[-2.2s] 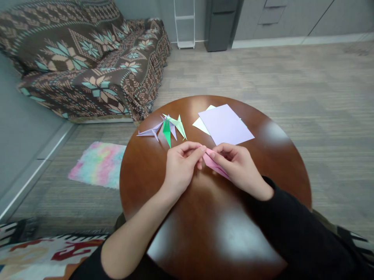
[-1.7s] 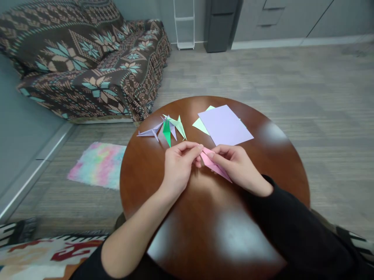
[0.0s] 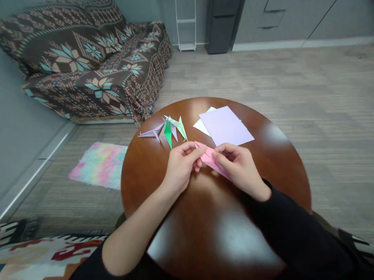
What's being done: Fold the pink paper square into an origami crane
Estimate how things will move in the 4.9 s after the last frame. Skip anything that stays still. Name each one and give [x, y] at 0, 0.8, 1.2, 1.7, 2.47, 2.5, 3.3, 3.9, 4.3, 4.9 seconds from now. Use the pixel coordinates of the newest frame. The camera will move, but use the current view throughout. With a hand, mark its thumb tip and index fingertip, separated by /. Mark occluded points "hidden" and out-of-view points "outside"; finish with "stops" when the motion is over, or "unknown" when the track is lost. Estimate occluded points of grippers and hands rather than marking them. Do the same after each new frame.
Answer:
pink folded origami paper: [209, 157] [208, 156] [207, 157] [207, 148] [210, 147] [208, 147] [215, 160] [213, 161] [213, 167] [211, 167]
left hand: [210, 147]/[205, 153] [203, 142]/[199, 146] [201, 143]/[199, 153] [200, 138]/[200, 139] [211, 151]/[217, 146] [213, 151]/[218, 147] [214, 157]/[215, 156] [215, 159]/[213, 155] [219, 162]/[213, 162] [213, 166]/[212, 166]
right hand: [211, 154]/[212, 159] [212, 154]/[211, 158] [211, 159]/[212, 161] [215, 154]/[212, 155] [215, 149]/[217, 150] [214, 149]/[217, 151] [215, 158]/[219, 160] [220, 155]/[219, 155] [219, 160]/[220, 161] [218, 162]/[216, 166]

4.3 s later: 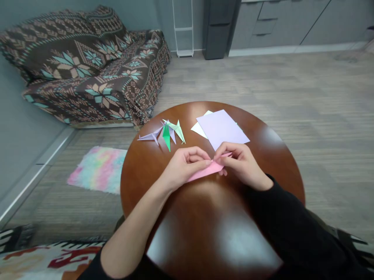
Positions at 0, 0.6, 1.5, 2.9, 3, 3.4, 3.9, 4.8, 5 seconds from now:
left hand: [214, 164]/[209, 163] [210, 168]/[208, 168] [210, 158]/[207, 158] [215, 159]/[215, 161] [215, 159]/[214, 161] [215, 159]/[213, 161] [215, 158]/[213, 159] stops
right hand: [215, 161]/[215, 163] [214, 164]/[213, 167] [212, 161]/[209, 166] [213, 152]/[217, 148] [213, 151]/[216, 147] [209, 152]/[210, 156] [210, 154]/[215, 158] [214, 150]/[214, 155] [212, 152]/[214, 156]

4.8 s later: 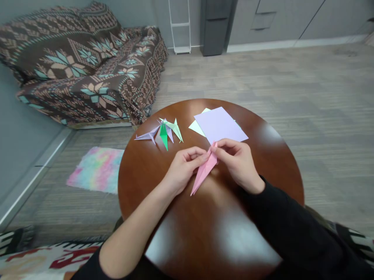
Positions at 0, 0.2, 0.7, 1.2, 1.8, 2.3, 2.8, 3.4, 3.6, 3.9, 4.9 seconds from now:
right hand: [211, 149]/[212, 153] [210, 150]/[212, 154] [211, 149]/[212, 153] [206, 152]/[209, 155] [207, 150]/[209, 154] [205, 153]/[209, 154] [219, 138]/[220, 141] [207, 149]/[210, 154] [209, 148]/[212, 153] [207, 152]/[210, 154] [223, 143]/[221, 147]

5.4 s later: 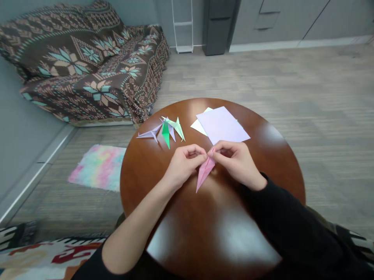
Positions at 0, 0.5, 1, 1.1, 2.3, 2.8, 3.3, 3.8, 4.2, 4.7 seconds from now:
pink folded origami paper: [206, 166] [215, 162] [212, 157] [211, 156] [208, 144] [206, 145] [207, 148] stops
left hand: [211, 158]/[207, 159] [212, 163]/[210, 164] [215, 156]/[213, 154] [209, 150]/[208, 152] [207, 149]/[209, 141] [209, 149]/[212, 148] [213, 155]/[212, 149] [212, 156]/[211, 148] [212, 151]/[213, 153] [210, 151]/[209, 150]
right hand: [209, 155]/[210, 157] [219, 145]/[220, 149] [217, 144]/[219, 149] [221, 141]/[223, 145] [222, 144]/[221, 144] [213, 152]/[211, 150] [211, 157]/[217, 153] [210, 160]/[214, 151] [212, 155]/[213, 156] [214, 152]/[216, 155]

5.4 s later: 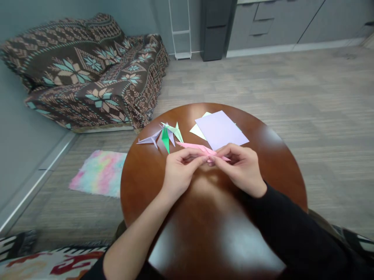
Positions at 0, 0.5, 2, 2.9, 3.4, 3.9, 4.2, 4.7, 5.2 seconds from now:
pink folded origami paper: [206, 152] [204, 152] [198, 152] [196, 152] [196, 153] [193, 153] [194, 155] [195, 155] [191, 154]
left hand: [211, 157]/[208, 157] [209, 156]/[206, 158] [207, 156]/[209, 151] [205, 156]/[210, 153] [208, 155]/[211, 152] [203, 155]/[204, 151] [205, 157]/[205, 155] [207, 156]/[207, 151] [201, 151]/[200, 149]
right hand: [209, 159]/[214, 163] [209, 161]/[216, 163] [211, 153]/[223, 148] [210, 155]/[216, 154] [211, 155]/[217, 155] [208, 156]/[215, 154] [207, 155]/[212, 154] [214, 151]/[216, 154] [223, 143]/[222, 147]

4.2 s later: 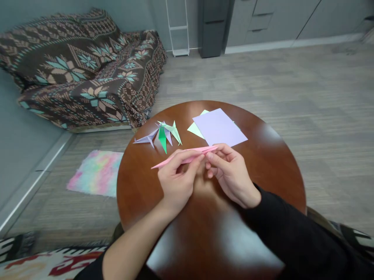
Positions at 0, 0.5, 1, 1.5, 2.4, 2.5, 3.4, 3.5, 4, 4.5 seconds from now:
pink folded origami paper: [191, 155] [192, 155] [187, 154] [198, 151] [194, 148] [196, 145] [199, 148] stops
left hand: [202, 157]/[202, 154] [205, 156]/[204, 151] [198, 151]/[197, 149] [204, 152]/[200, 149] [200, 155]/[187, 154] [199, 153]/[179, 147] [204, 157]/[198, 166] [204, 155]/[198, 165] [204, 157]/[199, 158] [205, 156]/[202, 161]
right hand: [204, 155]/[210, 153] [211, 150]/[213, 153] [221, 142]/[220, 147] [211, 150]/[216, 158] [205, 158]/[209, 165] [201, 161]/[207, 168] [198, 164]/[204, 170] [198, 163]/[207, 172] [198, 163]/[207, 170] [199, 162]/[206, 168]

